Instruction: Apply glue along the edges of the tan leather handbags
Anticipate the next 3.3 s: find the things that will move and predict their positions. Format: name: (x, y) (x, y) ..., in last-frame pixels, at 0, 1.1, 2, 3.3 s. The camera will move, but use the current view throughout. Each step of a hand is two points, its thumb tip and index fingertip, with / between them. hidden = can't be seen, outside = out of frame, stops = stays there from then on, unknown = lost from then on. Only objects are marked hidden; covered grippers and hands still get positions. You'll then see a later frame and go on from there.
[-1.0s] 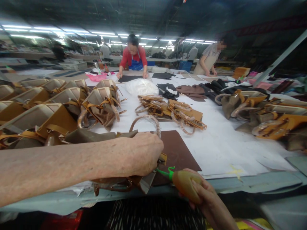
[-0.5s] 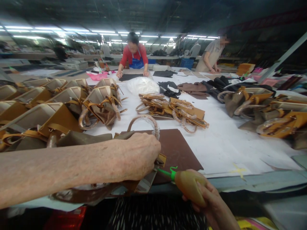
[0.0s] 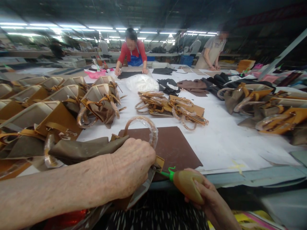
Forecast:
glue bottle with green nozzle: (186, 184) (184, 199) (184, 183) (186, 182)
tan and olive leather handbag: (126, 165) (118, 169) (118, 170) (118, 172)
left hand: (141, 167)/(144, 162) (130, 173)/(139, 169) (133, 173)/(142, 160) (132, 172)/(143, 167)
right hand: (194, 180)/(187, 171) (192, 198)/(184, 181) (191, 178)/(185, 170) (192, 175)/(185, 170)

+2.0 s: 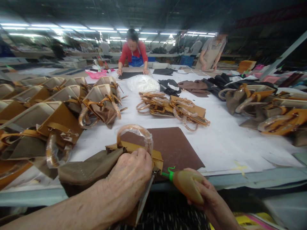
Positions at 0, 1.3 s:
left hand: (135, 174)/(144, 161) (135, 173)/(145, 168)

